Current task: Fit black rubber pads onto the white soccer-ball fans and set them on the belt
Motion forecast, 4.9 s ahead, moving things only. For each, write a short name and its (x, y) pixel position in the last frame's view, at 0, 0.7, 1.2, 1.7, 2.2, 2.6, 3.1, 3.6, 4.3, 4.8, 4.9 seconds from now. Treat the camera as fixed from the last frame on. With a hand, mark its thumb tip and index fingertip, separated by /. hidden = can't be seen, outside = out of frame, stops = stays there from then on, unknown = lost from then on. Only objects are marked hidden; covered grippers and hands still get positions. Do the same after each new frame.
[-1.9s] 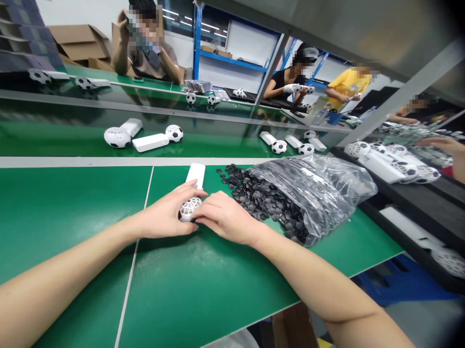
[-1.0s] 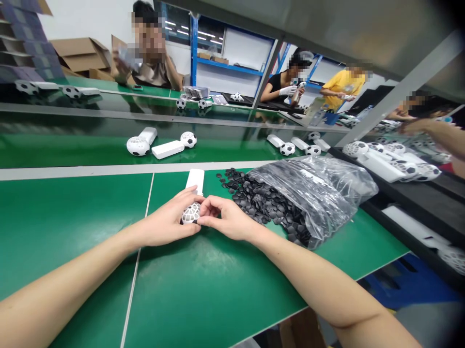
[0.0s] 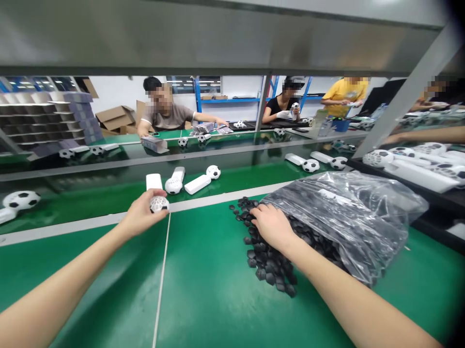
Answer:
white soccer-ball fan: (157, 195) (157, 189) (149, 191) (156, 191) (162, 192) (190, 240) (179, 247) (173, 248) stops
left hand: (167, 209)/(165, 196) (197, 191)/(191, 174) (155, 203)/(146, 180) (197, 187)/(193, 169) (162, 206)/(155, 193) (182, 262)/(185, 237) (180, 265)/(183, 245) (182, 263)/(182, 249) (181, 264)/(184, 247) (178, 264)/(184, 249) (177, 265)/(183, 250)
right hand: (256, 219)/(254, 215) (264, 221)/(257, 225) (271, 223)/(258, 224) (273, 222)/(260, 225) (269, 224)/(260, 230) (226, 240)/(224, 243) (185, 256)/(178, 260) (178, 260)/(174, 264) (182, 261)/(182, 264) stops

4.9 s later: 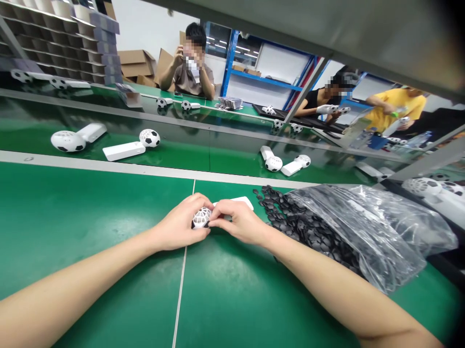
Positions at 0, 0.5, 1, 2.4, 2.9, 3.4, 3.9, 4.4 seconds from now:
white soccer-ball fan: (209, 213) (210, 213) (224, 168) (252, 157) stops
white soccer-ball fan: (271, 160) (271, 160) (288, 154) (242, 219) (238, 218) (235, 218) stops
left hand: (207, 228)/(214, 216) (209, 225)/(213, 216) (214, 180)/(215, 168) (233, 225)/(233, 195) (233, 227)/(233, 197) (234, 228)/(234, 199) (234, 228)/(234, 199) (241, 228)/(236, 203)
right hand: (210, 223)/(213, 226) (210, 224)/(214, 224) (267, 154)/(274, 146) (262, 197)/(261, 197) (256, 209)/(250, 207) (251, 230)/(249, 232) (250, 227)/(246, 227) (237, 227)/(243, 227)

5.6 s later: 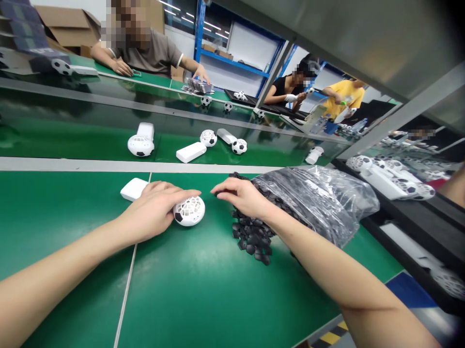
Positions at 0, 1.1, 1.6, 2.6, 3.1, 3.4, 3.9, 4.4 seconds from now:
white soccer-ball fan: (180, 207) (179, 205) (185, 208) (187, 213) (187, 214) (185, 212) (189, 208) (191, 208)
black rubber pad: hidden hidden hidden hidden (214, 213) (195, 227) (198, 228) (194, 229)
left hand: (167, 208)/(199, 193) (198, 222)/(198, 196) (199, 233)/(203, 206) (189, 236)/(203, 208) (184, 236)/(205, 208) (200, 235)/(205, 216) (198, 233)/(204, 215) (192, 233)/(203, 214)
right hand: (218, 195)/(212, 193) (194, 218)/(192, 196) (228, 192)/(227, 190) (226, 206)/(226, 203) (218, 213)/(215, 214) (195, 230)/(201, 226) (195, 232)/(204, 227) (228, 191)/(228, 190)

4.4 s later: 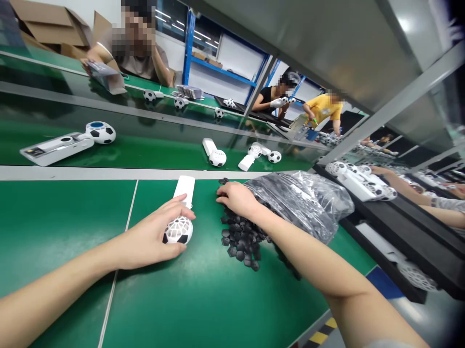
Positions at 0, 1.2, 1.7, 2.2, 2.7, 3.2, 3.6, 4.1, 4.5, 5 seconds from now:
white soccer-ball fan: (180, 218) (161, 214) (167, 210) (183, 148) stops
white soccer-ball fan: (215, 154) (215, 154) (215, 154) (243, 152) (218, 238) (178, 240) (181, 249) (178, 246) (179, 246) (188, 245)
left hand: (181, 243)/(193, 222) (173, 232)/(178, 204) (167, 215)/(174, 193) (173, 165)/(160, 140) (176, 230)/(190, 205) (183, 237)/(181, 202) (187, 247)/(187, 206) (195, 247)/(193, 207) (194, 245)/(193, 208) (195, 243)/(195, 212)
right hand: (218, 197)/(218, 196) (167, 226)/(167, 227) (168, 211)/(175, 196) (239, 158)/(243, 151) (219, 228)/(210, 193) (219, 193)/(217, 193) (216, 205)/(216, 202) (202, 244)/(189, 249) (197, 245)/(194, 238) (194, 242)/(197, 217)

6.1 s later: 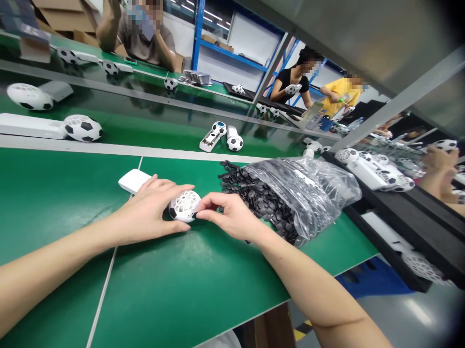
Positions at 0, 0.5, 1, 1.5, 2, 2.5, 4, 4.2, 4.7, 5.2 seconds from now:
white soccer-ball fan: (177, 202) (177, 202) (179, 206) (180, 205) (180, 201) (179, 202) (177, 200) (183, 203) (183, 204) (183, 209)
left hand: (189, 224)/(193, 189) (194, 220)/(193, 192) (191, 230)/(199, 199) (180, 231)/(198, 199) (191, 226)/(196, 199) (181, 226)/(198, 200) (185, 228)/(189, 201) (174, 228)/(190, 202) (171, 224)/(189, 200) (177, 229)/(191, 211)
right hand: (198, 215)/(198, 216) (191, 217)/(199, 202) (224, 185)/(225, 186) (228, 192)/(222, 193) (223, 199)/(213, 202) (202, 210)/(199, 211) (222, 196)/(217, 195) (218, 192)/(216, 193) (205, 206)/(200, 207) (189, 220)/(188, 221)

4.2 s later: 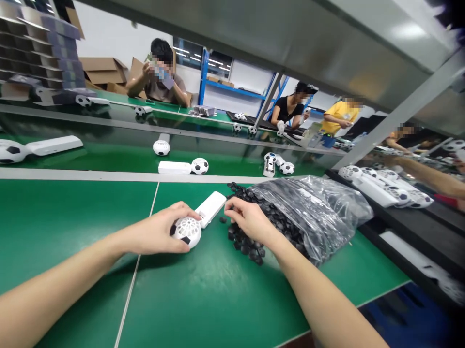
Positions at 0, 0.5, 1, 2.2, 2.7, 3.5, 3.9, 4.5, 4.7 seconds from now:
white soccer-ball fan: (195, 223) (196, 225) (196, 229) (200, 227) (199, 227) (196, 153) stops
white soccer-ball fan: (162, 145) (162, 145) (162, 145) (162, 145) (162, 145) (162, 145) (249, 148) (172, 228) (172, 226)
left hand: (188, 247)/(201, 222) (185, 244)/(201, 221) (190, 249)/(202, 231) (197, 242)/(202, 231) (197, 238)/(201, 231) (204, 156)/(202, 146) (224, 159)/(225, 151) (151, 250)/(183, 227) (158, 251)/(185, 223)
right hand: (226, 213)/(224, 214) (215, 226)/(211, 227) (201, 240)/(200, 241) (199, 238)/(204, 237) (198, 237)/(203, 237) (234, 234)/(231, 222) (230, 222)/(228, 220) (225, 212)/(220, 213) (222, 217)/(219, 217)

